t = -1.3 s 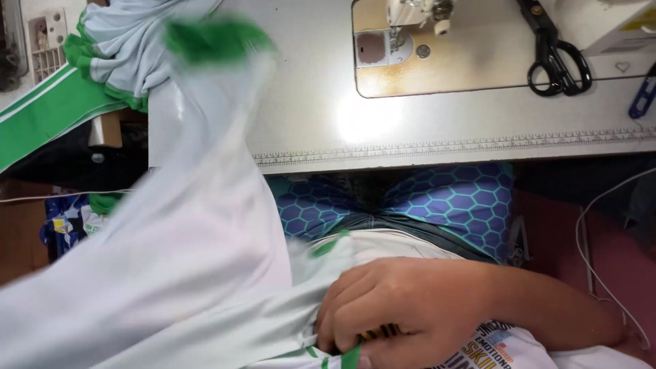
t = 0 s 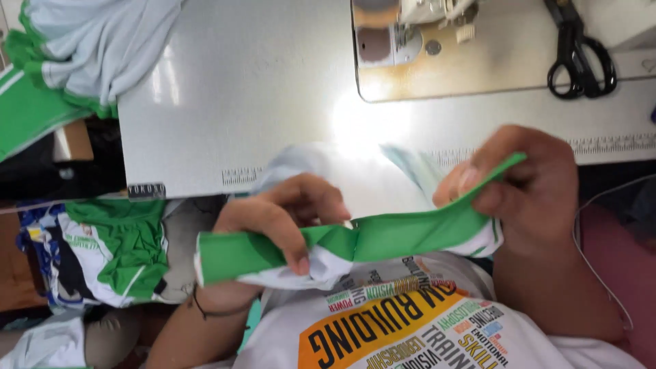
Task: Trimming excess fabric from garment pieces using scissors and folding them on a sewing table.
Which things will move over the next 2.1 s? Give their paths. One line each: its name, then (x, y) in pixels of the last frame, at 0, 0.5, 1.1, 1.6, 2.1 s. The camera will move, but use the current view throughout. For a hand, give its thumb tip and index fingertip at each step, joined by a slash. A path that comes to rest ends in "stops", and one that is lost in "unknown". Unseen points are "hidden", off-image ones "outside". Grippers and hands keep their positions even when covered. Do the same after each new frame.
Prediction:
white jersey with green trim: (354, 220) (386, 247) (400, 236) (374, 194) (361, 215)
left hand: (247, 252)/(308, 268) (392, 257)/(376, 246) (380, 264)/(363, 237) (370, 218)/(361, 220) (348, 216)/(354, 203)
right hand: (453, 182)/(463, 164) (396, 232)/(405, 228) (423, 245)/(441, 230) (396, 169)/(407, 166) (386, 186)/(387, 182)

